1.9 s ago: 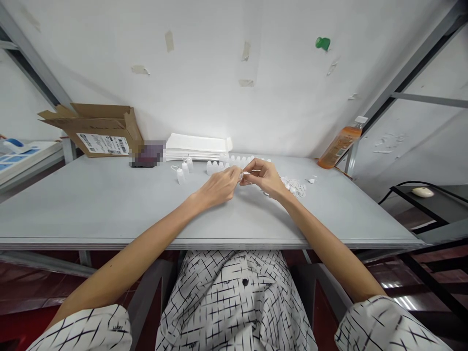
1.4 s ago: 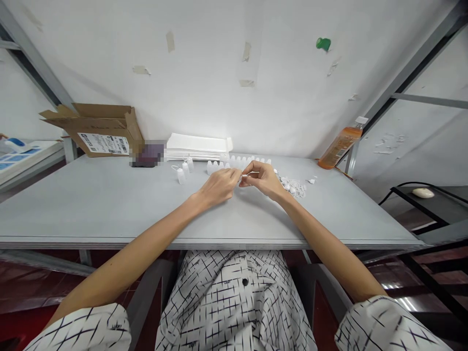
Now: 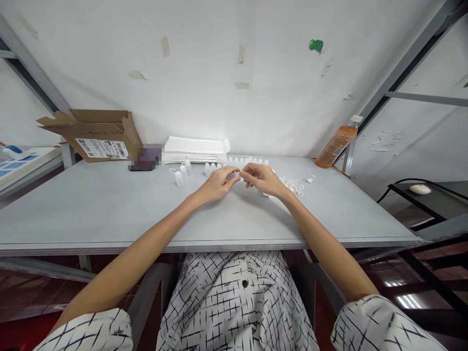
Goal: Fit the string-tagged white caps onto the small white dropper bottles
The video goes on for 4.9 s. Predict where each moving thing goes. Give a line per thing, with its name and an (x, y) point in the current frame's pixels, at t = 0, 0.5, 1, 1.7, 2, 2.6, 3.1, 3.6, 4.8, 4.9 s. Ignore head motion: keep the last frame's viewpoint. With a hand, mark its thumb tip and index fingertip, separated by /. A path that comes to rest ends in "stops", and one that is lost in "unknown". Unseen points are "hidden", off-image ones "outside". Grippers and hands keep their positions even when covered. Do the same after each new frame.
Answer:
left hand: (240, 177)/(241, 175) (239, 178)/(240, 176) (240, 177)/(241, 180) (238, 180)/(239, 176) (237, 183)/(237, 179) (236, 181)/(235, 185) (236, 183)/(234, 187) (241, 182)/(234, 190) (239, 176)/(236, 171) (239, 175)/(236, 171)
right hand: (238, 172)/(244, 180) (237, 172)/(244, 181) (237, 171)/(245, 184) (240, 178)/(239, 183) (239, 177)/(242, 187) (237, 174)/(239, 181) (238, 173)/(245, 185) (238, 170)/(249, 183) (252, 155)/(249, 162) (254, 152)/(249, 161)

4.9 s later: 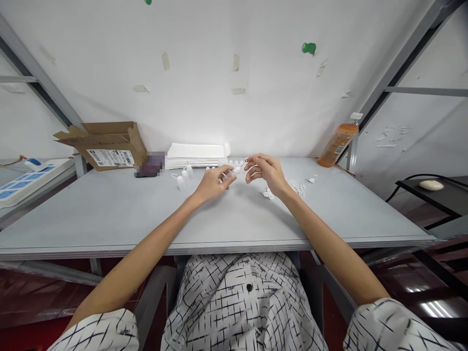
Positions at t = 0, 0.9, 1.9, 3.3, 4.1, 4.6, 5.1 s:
small white dropper bottle: (233, 174) (234, 176) (233, 175) (233, 177) (232, 176) (214, 177) (191, 174)
string-tagged white cap: (239, 170) (240, 173) (239, 172) (239, 174) (238, 172) (217, 171) (191, 168)
left hand: (238, 177)/(236, 174) (239, 179)/(238, 175) (238, 178)/(239, 176) (237, 178)/(238, 178) (236, 179)/(235, 177) (194, 143)/(196, 157) (168, 139)/(175, 152)
right hand: (252, 155)/(247, 163) (243, 164)/(246, 173) (245, 166)/(248, 172) (241, 170)/(246, 178) (244, 169)/(243, 172) (229, 165)/(229, 170) (200, 160)/(198, 163)

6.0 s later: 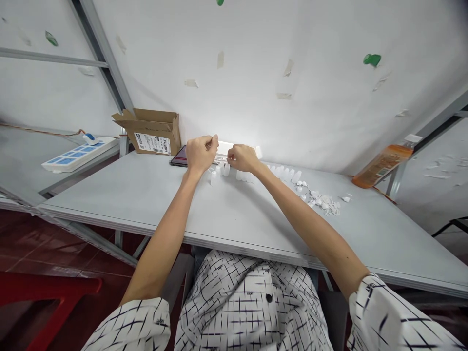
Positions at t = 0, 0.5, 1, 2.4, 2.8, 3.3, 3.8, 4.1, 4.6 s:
small white dropper bottle: hidden (255, 174) (255, 174) (258, 180) (256, 183) (257, 185) (257, 187) (258, 188) (262, 186)
string-tagged white cap: hidden hidden hidden hidden hidden (314, 188) (302, 180) (284, 189) (274, 187)
left hand: (216, 135)/(217, 150) (218, 135)/(218, 149) (261, 183)/(249, 191) (262, 182)/(259, 184) (261, 185)/(257, 186) (261, 188)/(258, 187) (263, 191)/(258, 190) (264, 192)/(259, 188) (270, 192)/(266, 190)
right hand: (232, 159)/(229, 161) (235, 151)/(233, 155) (261, 173)/(259, 170) (308, 176)/(308, 181) (319, 192)/(320, 193) (312, 183)/(313, 186) (302, 173)/(304, 178) (284, 185)/(288, 189) (273, 186)/(272, 190)

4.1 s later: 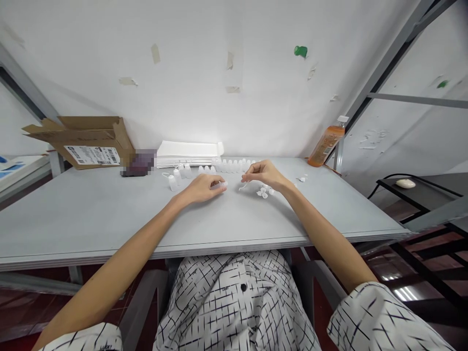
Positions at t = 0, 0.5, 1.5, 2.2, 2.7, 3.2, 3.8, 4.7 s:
string-tagged white cap: (244, 181) (233, 182) (231, 181) stops
left hand: (227, 187)/(225, 185) (231, 187)/(229, 185) (229, 185)/(229, 187) (229, 181)/(230, 186) (229, 180)/(231, 182) (230, 180)/(231, 182) (228, 184)/(231, 175) (230, 186)/(231, 168)
right hand: (242, 178)/(247, 180) (231, 181)/(233, 184) (230, 177)/(233, 181) (230, 174)/(232, 180) (230, 174)/(230, 179) (228, 175)/(231, 179) (230, 180)/(229, 178) (230, 181)/(228, 179)

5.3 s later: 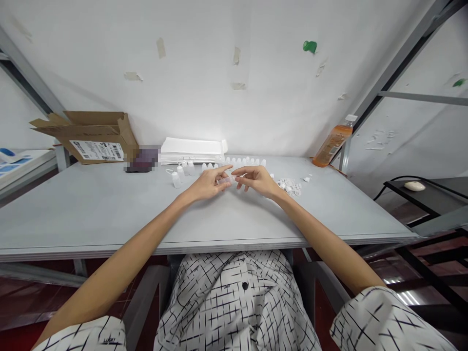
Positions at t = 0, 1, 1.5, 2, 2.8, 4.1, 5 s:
left hand: (231, 183)/(233, 165) (234, 180)/(234, 166) (235, 183)/(237, 170) (235, 184)/(239, 173) (236, 184)/(243, 176) (230, 178)/(228, 179) (233, 176)/(227, 178)
right hand: (234, 179)/(232, 176) (235, 177)/(230, 176) (236, 181)/(231, 179) (235, 182)/(232, 181) (236, 185)/(232, 184) (234, 177)/(236, 182) (233, 183)/(233, 187)

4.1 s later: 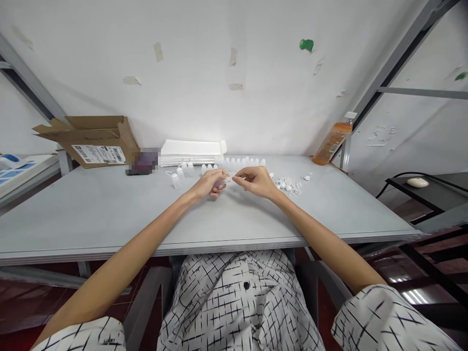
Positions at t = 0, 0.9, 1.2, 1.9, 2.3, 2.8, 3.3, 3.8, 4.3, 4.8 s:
string-tagged white cap: (229, 178) (230, 180) (229, 182) (229, 183) (229, 183) (230, 184) (229, 183) (230, 185) (229, 181) (263, 168)
right hand: (233, 178)/(235, 183) (232, 183)/(233, 187) (232, 184)/(234, 190) (230, 185)/(233, 191) (233, 184)/(234, 191) (232, 187)/(238, 196) (232, 186)/(238, 197) (232, 188)/(238, 197) (232, 182)/(236, 191) (267, 160)/(267, 167)

